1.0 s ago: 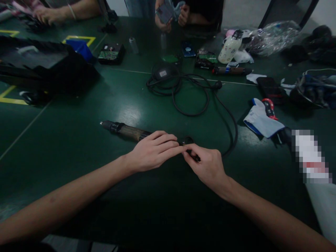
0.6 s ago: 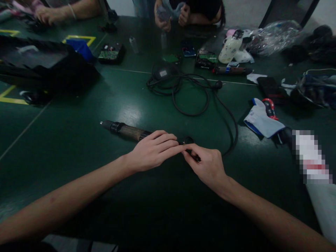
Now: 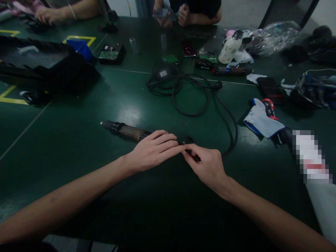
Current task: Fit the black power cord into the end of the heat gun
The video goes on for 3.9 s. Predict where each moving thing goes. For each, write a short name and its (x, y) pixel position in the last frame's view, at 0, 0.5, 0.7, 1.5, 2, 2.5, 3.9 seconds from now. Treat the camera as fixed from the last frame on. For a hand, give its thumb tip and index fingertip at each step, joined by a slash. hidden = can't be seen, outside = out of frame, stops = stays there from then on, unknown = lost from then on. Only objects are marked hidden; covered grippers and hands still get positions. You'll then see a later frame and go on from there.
left hand: (173, 150)/(185, 146) (172, 151)/(179, 148) (172, 152)/(179, 149) (172, 152)/(179, 147) stops

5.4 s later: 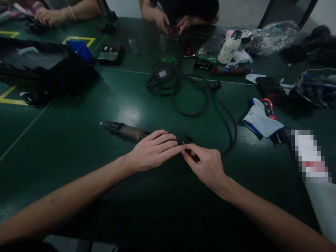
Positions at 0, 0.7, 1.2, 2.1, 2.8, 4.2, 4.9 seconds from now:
right hand: (184, 151)/(182, 149) (184, 151)/(183, 148) (185, 151)/(182, 149) (184, 151)/(182, 148) (184, 151)/(182, 148) (185, 151)/(184, 152) (185, 151)/(186, 154)

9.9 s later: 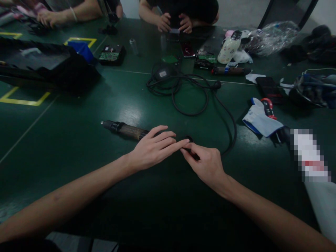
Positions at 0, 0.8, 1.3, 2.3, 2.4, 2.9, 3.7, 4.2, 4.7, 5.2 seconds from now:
black and brown cylindrical heat gun: (137, 133) (137, 133) (112, 120) (65, 122) (64, 122) (65, 121) (81, 126) (111, 126) (109, 127) (122, 131)
black power cord: (218, 100) (218, 100) (216, 102) (185, 101) (185, 101) (185, 101) (209, 105) (218, 99) stops
left hand: (173, 148)/(187, 141) (174, 149)/(180, 144) (152, 119)/(152, 116) (112, 99)/(105, 96) (113, 99)/(106, 97) (116, 100)/(111, 94) (155, 126)/(151, 124) (174, 158)/(174, 152) (169, 151)/(168, 150) (169, 153)/(168, 152)
right hand: (184, 150)/(183, 149) (183, 151)/(180, 148) (190, 149)/(185, 141) (191, 149)/(185, 145) (191, 149)/(185, 145) (191, 149)/(185, 146) (191, 149)/(184, 146) (184, 154)/(179, 149) (182, 153)/(180, 148) (187, 148)/(189, 154)

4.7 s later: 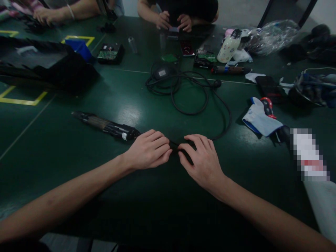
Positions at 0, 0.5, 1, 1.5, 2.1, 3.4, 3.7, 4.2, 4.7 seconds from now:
black and brown cylindrical heat gun: (107, 127) (120, 131) (122, 131) (121, 131) (129, 133) (130, 133) (130, 133) (134, 138) (136, 137)
left hand: (169, 151)/(167, 150) (169, 153)/(168, 152) (169, 152)/(168, 151) (168, 153)/(168, 151) (167, 150)/(169, 149) (143, 133)/(147, 132) (144, 128)/(145, 132) (162, 140)/(160, 137) (170, 149)/(174, 140)
right hand: (182, 153)/(180, 148) (187, 148)/(188, 153) (180, 168)/(180, 165) (182, 158)/(173, 149) (191, 151)/(188, 147) (189, 157)/(191, 151) (185, 158)/(183, 156) (186, 158)/(180, 155) (182, 158)/(181, 154)

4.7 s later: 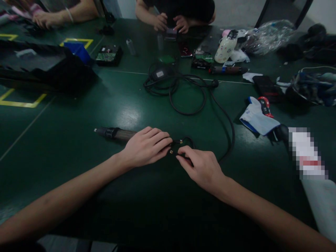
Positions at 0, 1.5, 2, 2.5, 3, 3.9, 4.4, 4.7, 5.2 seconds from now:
left hand: (168, 149)/(172, 140) (171, 154)/(174, 147) stops
right hand: (179, 158)/(178, 154) (180, 161)/(179, 159) (180, 162)/(182, 162) (180, 161)/(182, 160) (181, 158)/(181, 156) stops

